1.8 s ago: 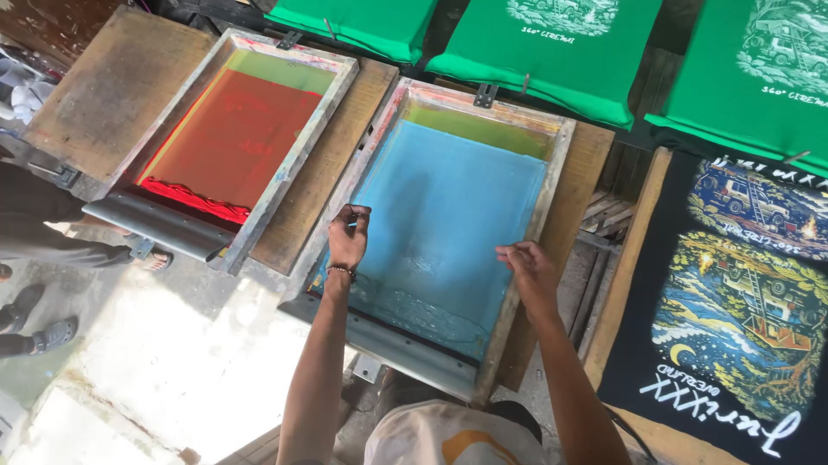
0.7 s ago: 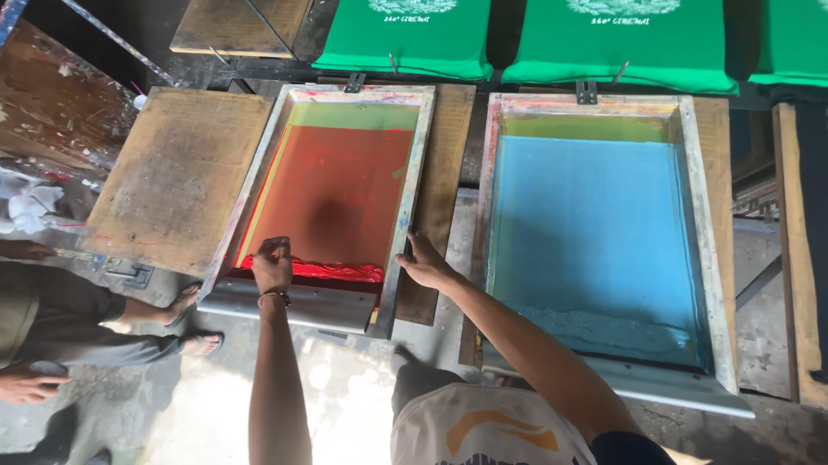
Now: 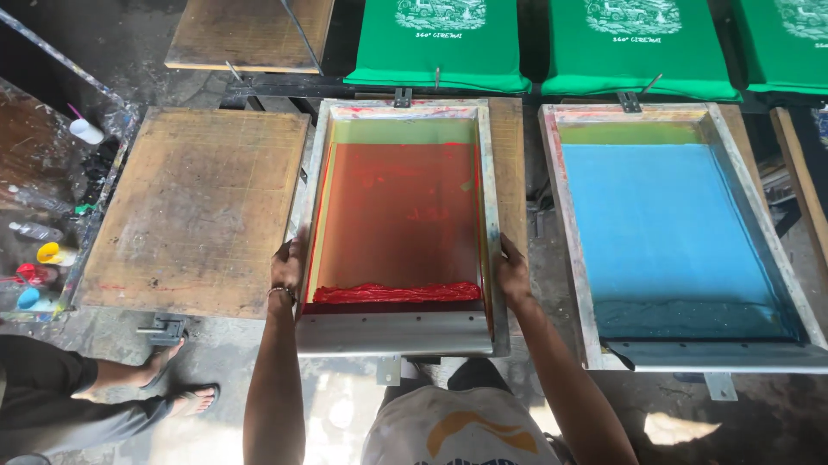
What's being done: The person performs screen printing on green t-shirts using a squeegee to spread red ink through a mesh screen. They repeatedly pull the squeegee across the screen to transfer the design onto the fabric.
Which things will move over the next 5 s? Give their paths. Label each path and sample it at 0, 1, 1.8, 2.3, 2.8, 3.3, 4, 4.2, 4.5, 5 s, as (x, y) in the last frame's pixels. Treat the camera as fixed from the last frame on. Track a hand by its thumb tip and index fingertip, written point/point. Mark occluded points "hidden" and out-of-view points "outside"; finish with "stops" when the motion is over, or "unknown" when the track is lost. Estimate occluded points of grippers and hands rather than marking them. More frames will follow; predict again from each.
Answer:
screen printing frame with red ink: (400, 220) (340, 189) (214, 158) (151, 111) (117, 93) (106, 59) (124, 5) outside outside outside
metal-handled squeegee with red ink: (395, 329) (303, 316) (151, 274) (58, 219) (3, 195) outside (51, 99) (80, 88) (114, 60) (141, 15)
left hand: (298, 235)/(300, 237) (251, 215)/(269, 219) (162, 189)/(185, 197) (128, 137)/(155, 151) (114, 113)/(141, 128) (109, 83)/(138, 98) (109, 26)/(136, 39) (127, 16)/(153, 31) outside/(175, 6) outside
right hand: (498, 256)/(501, 234) (485, 251)/(493, 230) (398, 213)/(405, 193) (355, 179)/(366, 159) (327, 178)/(341, 160) (308, 151)/(323, 135) (308, 106)/(323, 95) (312, 91)/(327, 79) (318, 66)/(333, 53) (315, 32)/(332, 20)

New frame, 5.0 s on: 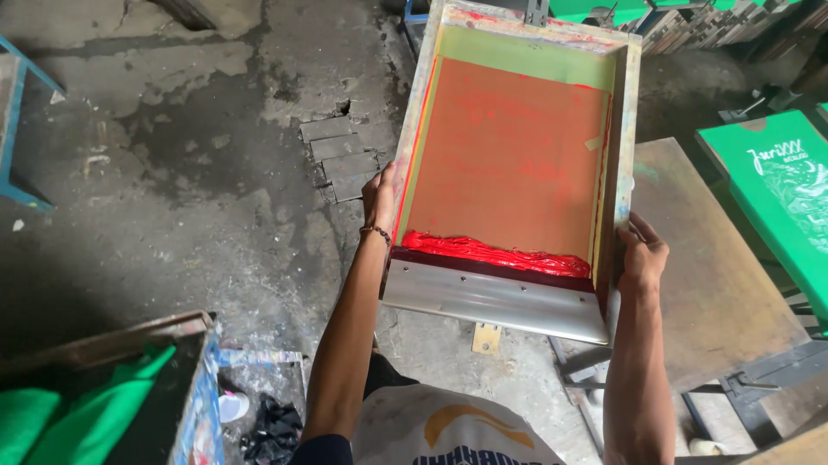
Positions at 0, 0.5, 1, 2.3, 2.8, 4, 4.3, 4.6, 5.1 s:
screen printing frame with red ink: (512, 165) (493, 91) (460, 44) outside outside outside outside outside outside
metal-handled squeegee with red ink: (495, 297) (458, 217) (439, 160) (377, 9) outside outside outside outside outside
left hand: (391, 161)/(393, 165) (378, 74)/(382, 84) (352, 41)/(352, 51) outside outside outside outside outside outside
right hand: (617, 233)/(629, 215) (586, 165)/(599, 153) (545, 96)/(555, 85) outside outside outside outside outside outside

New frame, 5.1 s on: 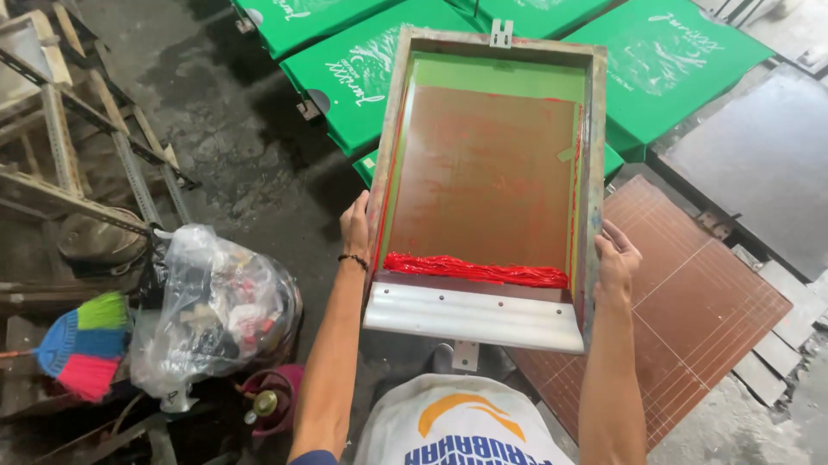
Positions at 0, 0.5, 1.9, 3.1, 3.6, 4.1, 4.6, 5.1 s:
screen printing frame with red ink: (488, 187) (509, 158) (494, 162) (499, 177) (493, 173) (496, 156) (495, 136) (495, 136)
metal-handled squeegee with red ink: (472, 315) (462, 283) (421, 275) (425, 283) (419, 280) (420, 272) (421, 265) (455, 247)
left hand: (368, 188)/(375, 189) (417, 144)/(425, 151) (432, 157)/(433, 165) (436, 177)/(436, 175) (435, 173)/(433, 172) (434, 169)/(439, 160) (442, 202)/(451, 197) (439, 216)/(431, 211)
right hand: (596, 236)/(603, 221) (603, 260)/(620, 249) (542, 298)/(558, 298) (540, 305)/(559, 307) (539, 302)/(555, 305) (512, 299)/(534, 291) (426, 317)/(447, 293) (472, 281)/(492, 283)

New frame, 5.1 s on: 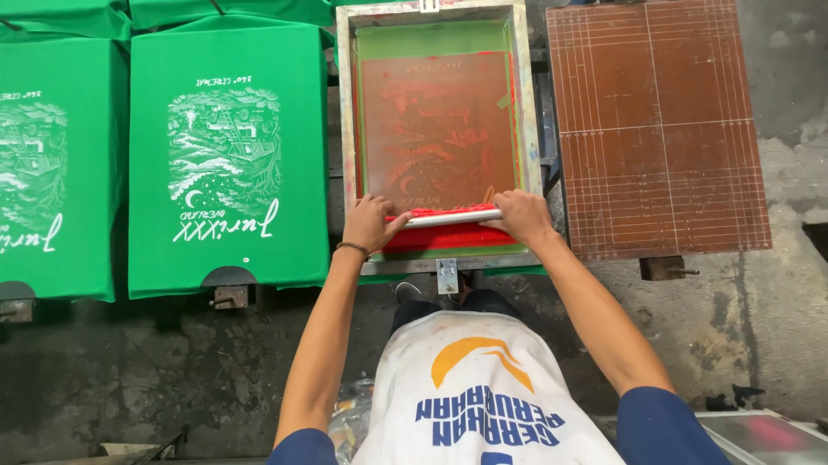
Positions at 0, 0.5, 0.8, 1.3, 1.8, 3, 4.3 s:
metal-handled squeegee with red ink: (446, 220) (443, 209) (447, 225) (448, 246) (451, 251) (449, 158) (433, 151)
left hand: (409, 216)/(394, 218) (389, 222)/(380, 213) (397, 233)/(387, 227) (395, 256)/(389, 251) (400, 255)/(398, 253) (392, 170)/(386, 165) (373, 167)/(370, 159)
right hand: (485, 224)/(500, 209) (490, 215)/(506, 205) (497, 230)/(505, 221) (495, 254)/(508, 246) (499, 250)/(508, 246) (495, 160)/(510, 156) (480, 133)/(494, 142)

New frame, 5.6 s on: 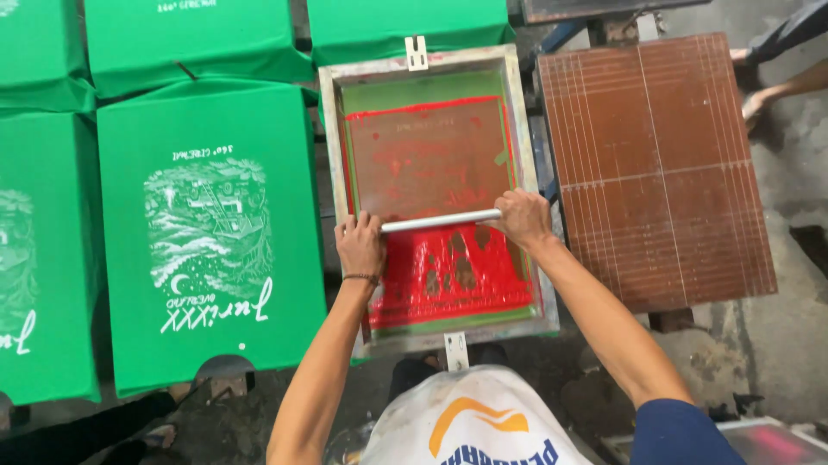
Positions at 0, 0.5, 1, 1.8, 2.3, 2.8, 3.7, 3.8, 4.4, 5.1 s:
metal-handled squeegee with red ink: (441, 221) (421, 134) (423, 171) (437, 221) (443, 251) (446, 260) (451, 289) (449, 289) (446, 311) (451, 307)
left hand: (379, 231)/(376, 231) (358, 144)/(358, 142) (360, 185)/(359, 180) (369, 236)/(373, 233) (380, 265)/(380, 262) (388, 268)/(385, 271) (411, 306)/(393, 294) (390, 280)/(382, 275) (338, 229)/(333, 222) (336, 219)/(330, 213)
right hand: (488, 220)/(503, 217) (472, 126)/(480, 128) (464, 165)/(485, 164) (487, 221)/(499, 218) (497, 246)/(507, 246) (498, 259)/(506, 251) (489, 295)/(509, 277) (495, 268)/(508, 260) (522, 218)/(520, 211) (539, 210)/(526, 208)

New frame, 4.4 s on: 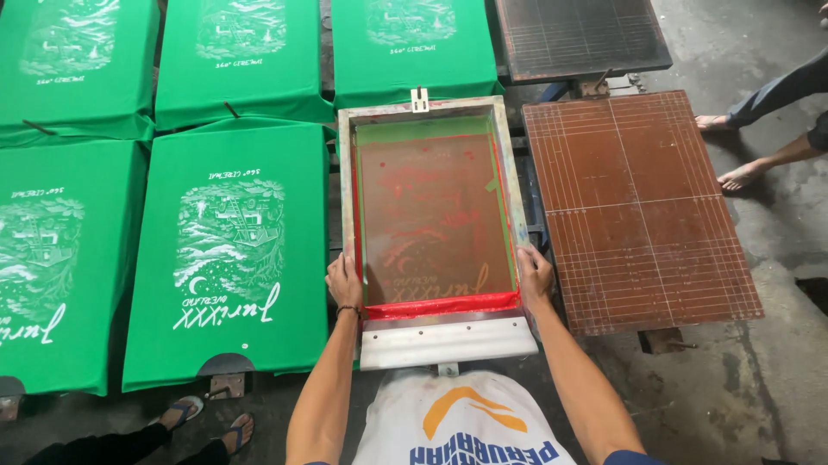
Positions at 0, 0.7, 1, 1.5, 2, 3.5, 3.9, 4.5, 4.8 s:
screen printing frame with red ink: (433, 220) (438, 214) (417, 209) (308, 236) (267, 251) (266, 244) (269, 243) (273, 243) (276, 241)
metal-handled squeegee with red ink: (446, 341) (451, 334) (430, 331) (327, 353) (293, 364) (297, 357) (299, 352) (308, 346) (319, 341)
left hand: (346, 257)/(342, 252) (345, 246)/(340, 242) (321, 239)/(320, 235) (218, 262)/(220, 261) (188, 275)/(190, 276) (196, 270)/(199, 270) (200, 261)/(203, 263) (214, 260)/(213, 257) (225, 256)/(223, 253)
right hand: (521, 249)/(519, 243) (534, 237)/(523, 237) (519, 236)/(507, 235) (405, 252)/(399, 251) (363, 262)/(360, 261) (363, 257)/(362, 259) (367, 255)/(365, 256) (376, 250)/(372, 254) (379, 243)/(378, 248)

